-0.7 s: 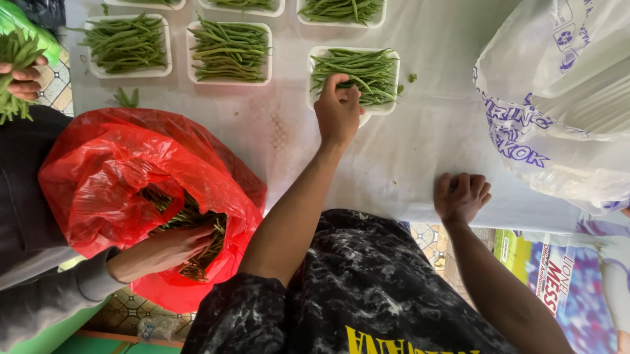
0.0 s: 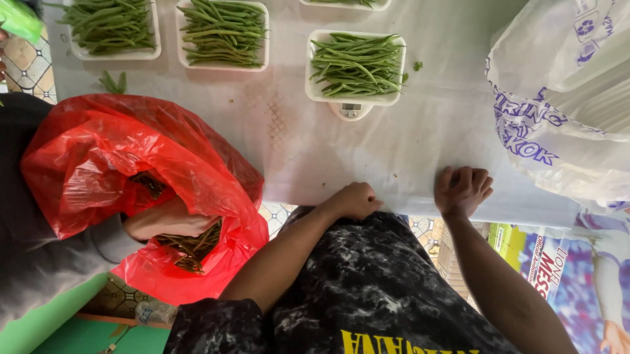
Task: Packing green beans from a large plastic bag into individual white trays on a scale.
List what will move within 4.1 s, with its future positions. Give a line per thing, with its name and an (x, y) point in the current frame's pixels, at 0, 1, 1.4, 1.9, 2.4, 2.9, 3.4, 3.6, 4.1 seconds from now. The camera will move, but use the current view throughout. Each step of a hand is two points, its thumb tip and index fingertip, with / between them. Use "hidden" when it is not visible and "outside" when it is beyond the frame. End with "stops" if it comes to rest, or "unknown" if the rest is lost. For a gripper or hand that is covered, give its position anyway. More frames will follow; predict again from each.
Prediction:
small bunch of green beans: hidden hidden (193, 211) (227, 227) (206, 214) (359, 68) hidden hidden hidden
left hand: (378, 200)/(364, 209) (363, 229)/(348, 226) (348, 232)/(340, 223) (193, 260)/(214, 243) (192, 276)/(159, 249) (347, 70)/(347, 72) (353, 51)/(344, 59) (352, 49)/(342, 55) (356, 48)/(340, 49)

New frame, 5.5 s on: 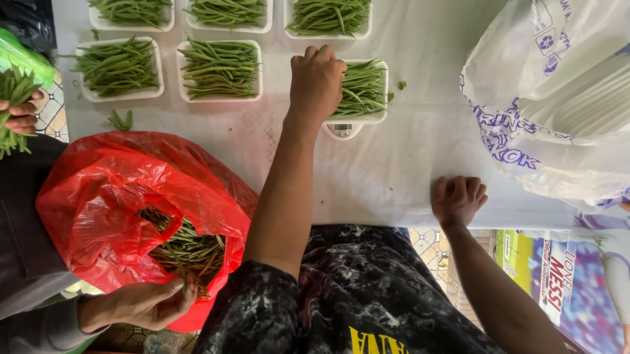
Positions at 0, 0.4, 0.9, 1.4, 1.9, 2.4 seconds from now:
left hand: (334, 73)/(336, 82) (345, 84)/(347, 87) (334, 94)/(337, 98) (343, 94)/(335, 93) (374, 236)/(365, 243) (326, 204)/(324, 209)

